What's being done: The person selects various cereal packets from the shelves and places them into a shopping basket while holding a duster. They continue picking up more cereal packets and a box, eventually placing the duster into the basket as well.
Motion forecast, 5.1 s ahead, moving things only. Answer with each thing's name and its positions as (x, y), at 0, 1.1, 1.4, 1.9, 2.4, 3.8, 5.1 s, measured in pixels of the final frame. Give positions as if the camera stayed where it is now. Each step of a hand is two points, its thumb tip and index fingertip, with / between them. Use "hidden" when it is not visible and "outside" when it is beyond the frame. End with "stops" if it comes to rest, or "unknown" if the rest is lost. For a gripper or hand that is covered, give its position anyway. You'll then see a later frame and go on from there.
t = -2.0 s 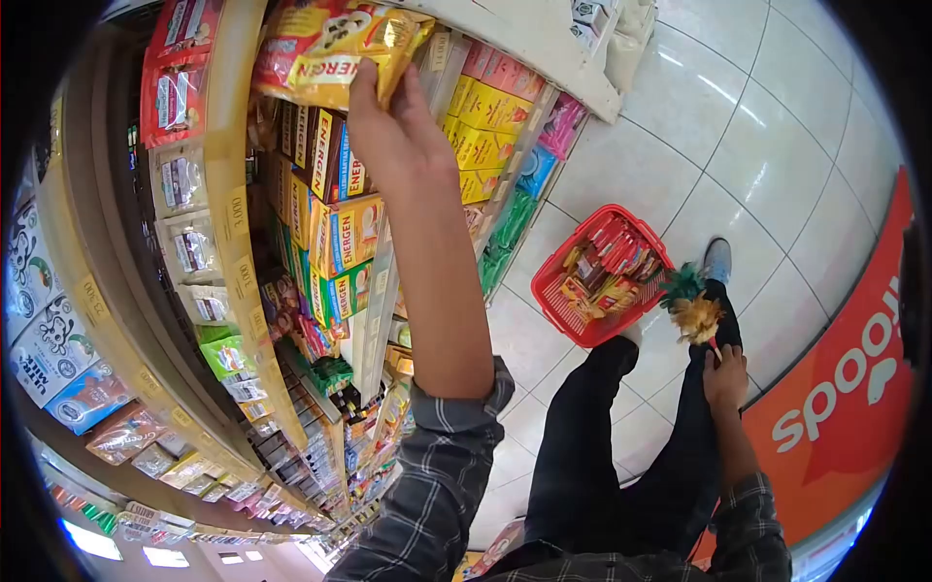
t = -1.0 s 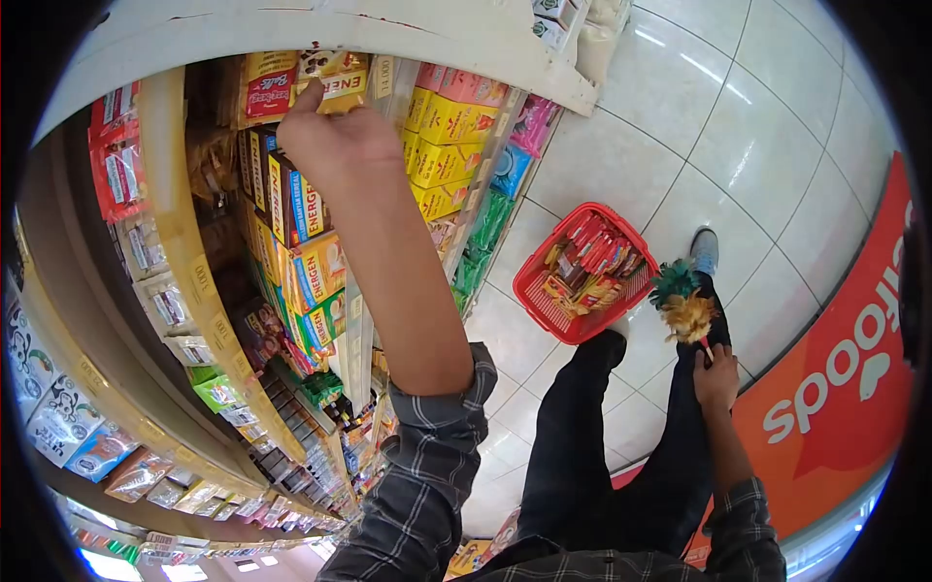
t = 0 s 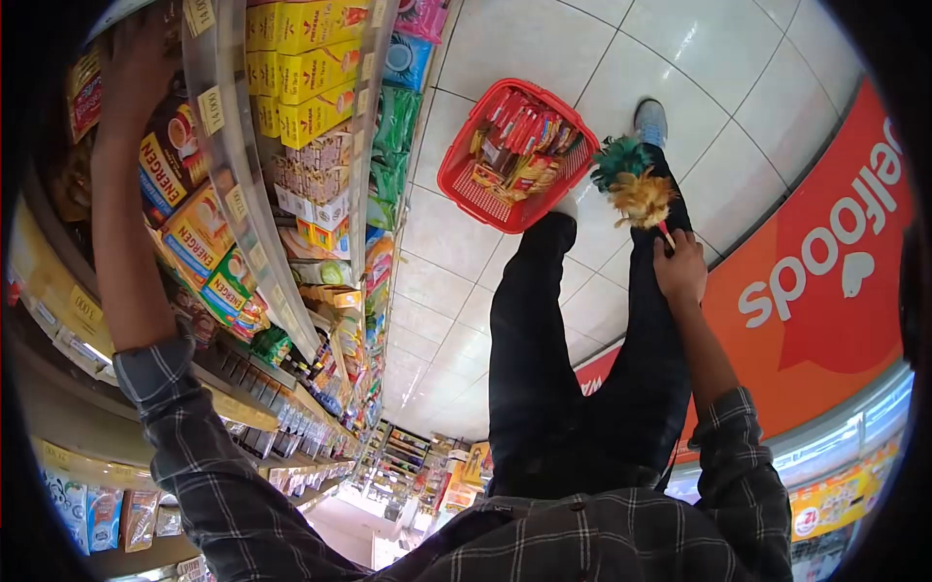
green and tan feather duster: (638, 191) (642, 198) (643, 203) (654, 232) (666, 224) outside (322, 581)
yellow Energen cereal balls packet: (105, 80) (120, 67) stops
yellow Energen Malkist packet: (530, 176) (530, 176) (530, 176) (530, 176) (533, 189) (451, 508) (409, 575)
left hand: (168, 32)/outside (144, 70)/(162, 11) (238, 74)/(234, 60) (522, 179)/(498, 156) (538, 206)/(514, 187) (421, 573)/(422, 538) outside
right hand: (663, 241)/(675, 239) (660, 252)/(673, 247) (661, 256)/(674, 252) (665, 273)/(673, 278) (674, 267)/(687, 264) outside outside

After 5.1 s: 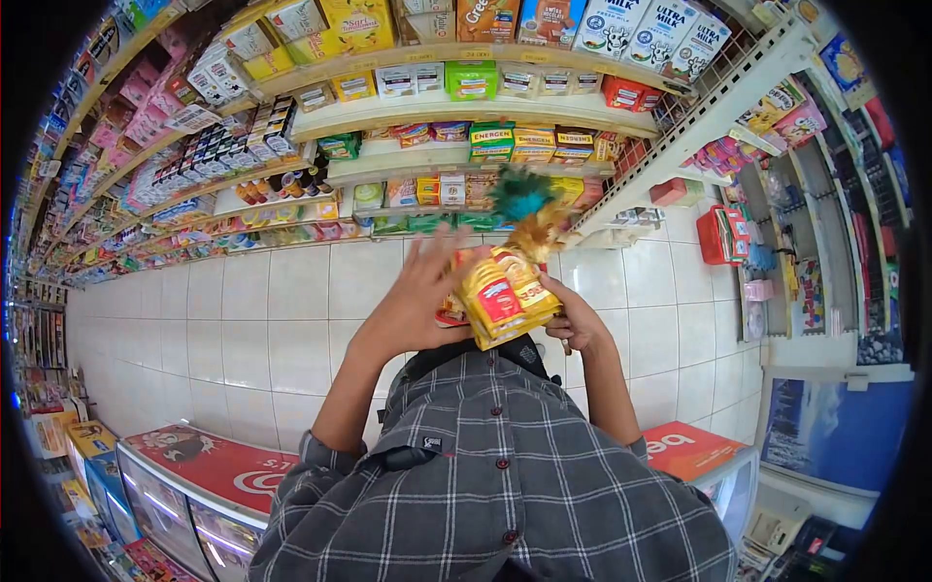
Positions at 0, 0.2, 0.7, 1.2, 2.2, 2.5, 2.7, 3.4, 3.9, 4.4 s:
green and tan feather duster: (533, 221) (522, 204) (467, 222) (516, 201) (623, 209) (659, 296) (651, 349) (632, 373) (631, 371) (556, 331)
yellow Energen Malkist packet: (504, 295) (474, 273) (400, 261) (409, 248) (551, 211) (589, 186) (600, 160) (600, 149) (624, 151) (610, 145)
left hand: (469, 328)/(472, 244) (453, 307)/(442, 259) (356, 264)/(382, 257) (392, 252)/(385, 243) (537, 213)/(532, 210) (577, 198)/(569, 184) (597, 173)/(587, 162) (600, 146)/(590, 134) (625, 158)/(620, 130) (616, 165)/(625, 158)
right hand: (547, 271)/(539, 292) (560, 251)/(523, 285) (508, 274)/(510, 281) (523, 257)/(517, 263) (576, 252)/(580, 238) (643, 308)/(629, 305) (637, 355)/(623, 357) (623, 386)/(610, 391) (620, 383)/(607, 388) (549, 358)/(565, 363)

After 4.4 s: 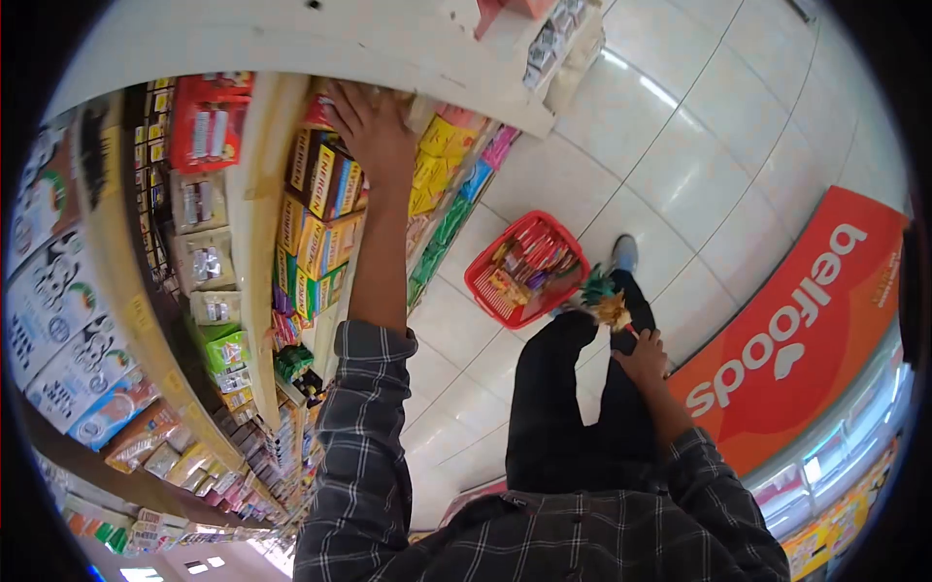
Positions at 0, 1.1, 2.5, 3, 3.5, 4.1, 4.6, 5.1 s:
green and tan feather duster: (609, 304) (598, 322) (489, 304) (482, 290) (453, 362) (393, 452) (367, 432) (304, 483)
yellow Energen Malkist packet: (347, 111) (369, 106) stops
yellow Energen cereal balls packet: (507, 288) (507, 288) (507, 288) (499, 303) (472, 403) (391, 471) (372, 485) (375, 496)
left hand: (397, 105)/(386, 79) (376, 125)/(399, 98) (562, 392)/(557, 389) (563, 397)/(559, 394) (475, 421)/(484, 397) (374, 489)/(364, 466) (351, 503)/(350, 480) (349, 513)/(349, 480)
right hand: (618, 353)/(645, 337) (613, 361)/(627, 354) (512, 307)/(513, 289) (502, 310)/(511, 300) (478, 417)/(489, 414) (464, 490)/(457, 477) (442, 483)/(455, 457) (373, 519)/(371, 491)

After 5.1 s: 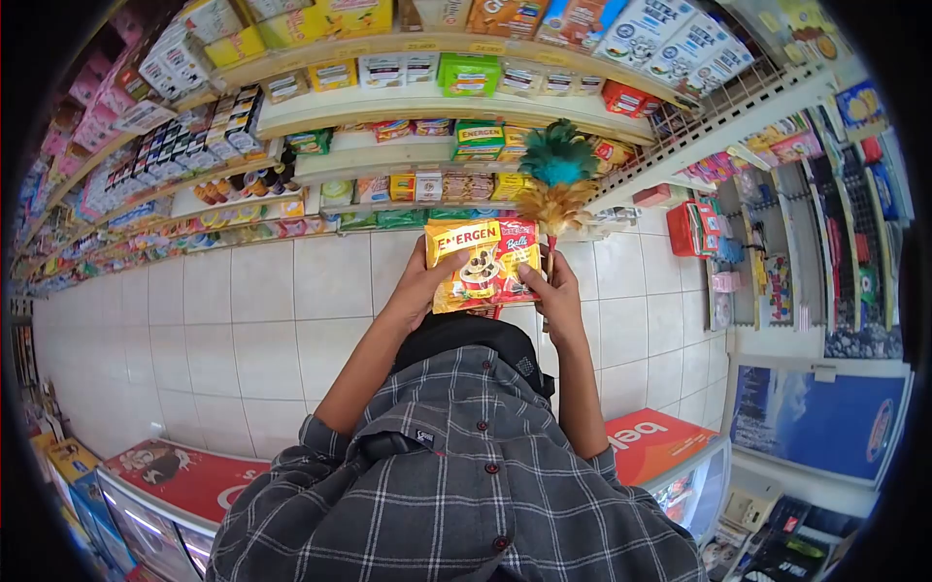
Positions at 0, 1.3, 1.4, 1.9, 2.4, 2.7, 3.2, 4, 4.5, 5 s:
green and tan feather duster: (555, 189) (390, 259) (408, 278) (606, 210) (670, 198) (662, 202) (643, 197) (611, 386) (643, 355) (623, 369)
yellow Energen cereal balls packet: (484, 263) (467, 241) (468, 233) (522, 260) (634, 237) (613, 233) (606, 232) (584, 156) (604, 153) (618, 151)
left hand: (461, 249)/(451, 233) (412, 215)/(454, 216) (400, 221)/(434, 215) (513, 211)/(521, 206) (627, 206)/(627, 204) (632, 210)/(620, 209) (600, 224)/(605, 230) (586, 145)/(584, 154) (600, 134)/(595, 136) (613, 150)/(601, 142)
right hand: (523, 266)/(528, 250) (475, 302)/(479, 260) (495, 314)/(497, 275) (635, 271)/(628, 261) (662, 256)/(661, 229) (668, 245)/(630, 228) (645, 249)/(611, 239) (601, 398)/(593, 407) (638, 374)/(631, 383) (623, 395)/(618, 401)

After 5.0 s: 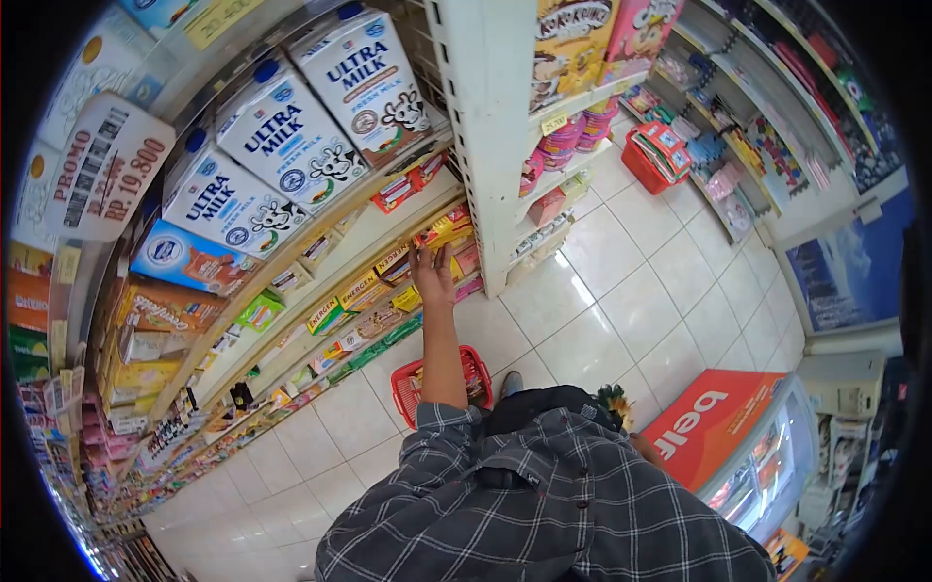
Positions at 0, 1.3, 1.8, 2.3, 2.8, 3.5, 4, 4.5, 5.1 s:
green and tan feather duster: (615, 406) (623, 389) (627, 391) (583, 378) (483, 398) (428, 377) (308, 408) (264, 433) (233, 439)
red Energen sachet pack: hidden hidden hidden hidden (428, 396) (424, 390) (318, 486) (264, 505) (259, 521)
left hand: (426, 246)/(418, 239) (422, 236)/(415, 231) (423, 229)/(420, 226) (434, 381)/(435, 378) (455, 468)/(431, 472) (475, 468)/(457, 476) (335, 470)/(331, 450) (264, 519)/(261, 485) (253, 525)/(260, 497)
right hand: (622, 436)/(623, 439) (630, 421)/(632, 424) (630, 419)/(632, 421) (622, 409)/(629, 410) (497, 431)/(520, 413) (454, 385)/(448, 368) (353, 451)/(359, 434) (302, 447)/(311, 443) (275, 469)/(280, 463)

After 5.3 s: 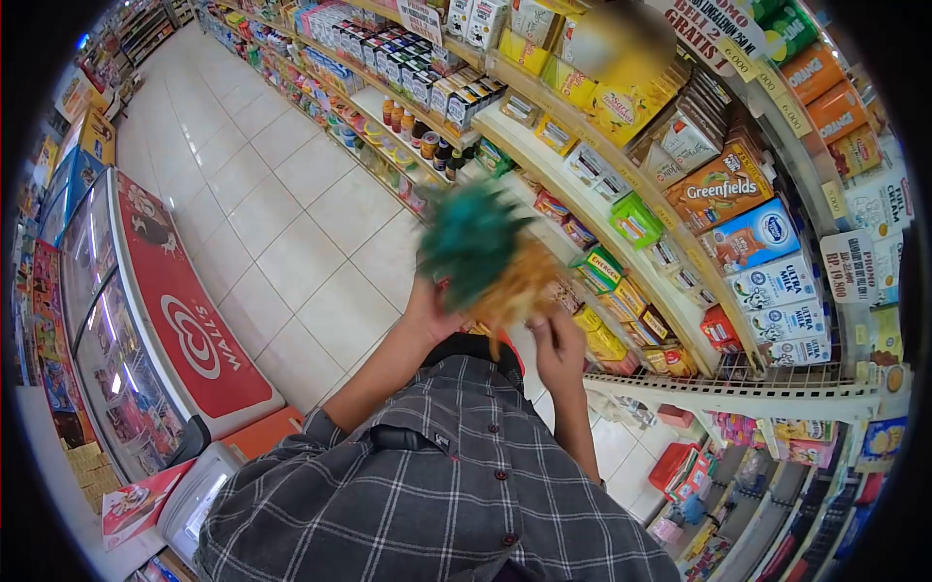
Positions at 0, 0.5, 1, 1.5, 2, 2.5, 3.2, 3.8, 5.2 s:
green and tan feather duster: (499, 269) (473, 300) (562, 218) (562, 235) (652, 273) (490, 264) (516, 255) (458, 309) (533, 360)
red Energen sachet pack: (473, 260) (447, 239) (491, 274) (511, 282) (369, 272) (404, 289) (441, 290) (453, 255) (449, 402)
left hand: (430, 239)/(482, 242) (404, 237)/(464, 243) (437, 253)/(475, 247) (486, 324)/(487, 246) (323, 273)/(356, 247) (360, 286)/(392, 273) (396, 262)/(433, 263) (394, 261)/(444, 265) (426, 413)/(456, 411)
right hand: (535, 317)/(530, 309) (528, 329)/(528, 322) (562, 279)/(522, 277) (569, 291)/(520, 285) (625, 336)/(610, 322) (528, 324)/(528, 313) (532, 328)/(525, 318) (519, 349)/(516, 339) (476, 394)/(466, 391)

